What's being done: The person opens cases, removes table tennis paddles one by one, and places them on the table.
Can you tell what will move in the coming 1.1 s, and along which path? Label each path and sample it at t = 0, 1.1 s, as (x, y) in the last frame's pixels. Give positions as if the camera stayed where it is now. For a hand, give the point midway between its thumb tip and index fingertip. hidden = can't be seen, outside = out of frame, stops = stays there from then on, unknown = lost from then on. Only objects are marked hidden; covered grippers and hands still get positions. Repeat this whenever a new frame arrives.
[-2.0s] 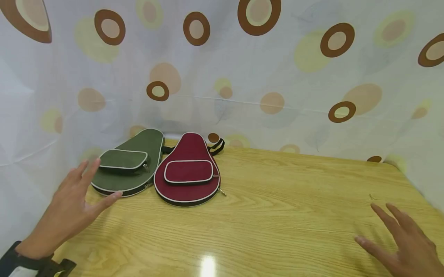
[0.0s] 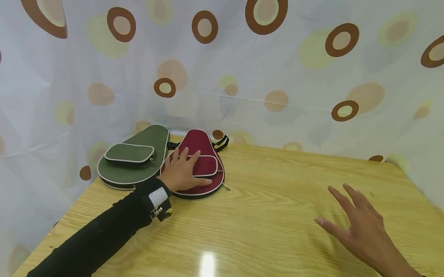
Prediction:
maroon paddle case with white piping: (194, 165) (203, 170)
left hand: (208, 165) (224, 174)
right hand: (325, 200) (308, 202)

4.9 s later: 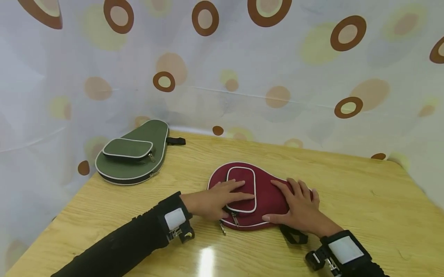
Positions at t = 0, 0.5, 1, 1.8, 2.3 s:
left hand: (244, 203) (227, 221) (224, 226) (213, 218) (215, 225)

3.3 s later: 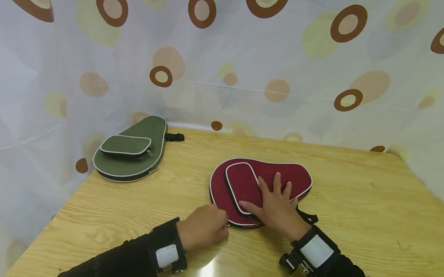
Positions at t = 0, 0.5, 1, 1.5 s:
left hand: (226, 227) (223, 225) (220, 223) (216, 217)
right hand: (255, 187) (256, 188) (260, 193) (263, 195)

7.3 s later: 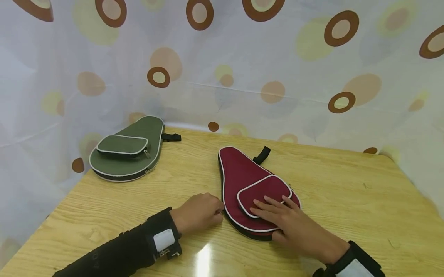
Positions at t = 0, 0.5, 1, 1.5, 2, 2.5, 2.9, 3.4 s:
left hand: (221, 213) (228, 224) (232, 224) (229, 214) (227, 210) (216, 201) (221, 211) (232, 220)
right hand: (264, 216) (235, 210) (237, 212) (244, 215) (251, 217) (264, 216) (264, 216) (239, 198)

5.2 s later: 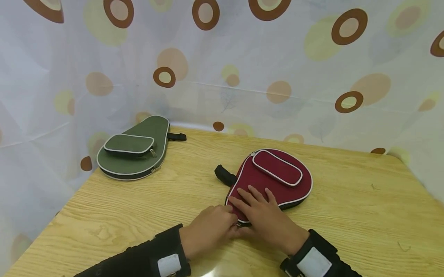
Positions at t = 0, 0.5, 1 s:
left hand: (241, 225) (238, 224) (231, 216)
right hand: (236, 211) (240, 215) (250, 212)

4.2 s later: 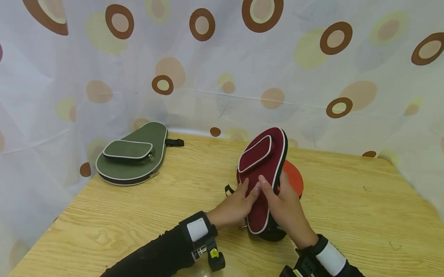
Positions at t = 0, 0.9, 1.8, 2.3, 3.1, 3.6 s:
maroon paddle case with white piping: (264, 183) (244, 189) (240, 193) stops
red table tennis paddle with purple handle: (292, 181) (292, 181) (292, 181) (292, 181) (276, 180) (276, 180)
left hand: (257, 180) (227, 170) (225, 181) stops
right hand: (269, 170) (226, 192) (223, 219) (222, 221) (283, 204) (283, 204)

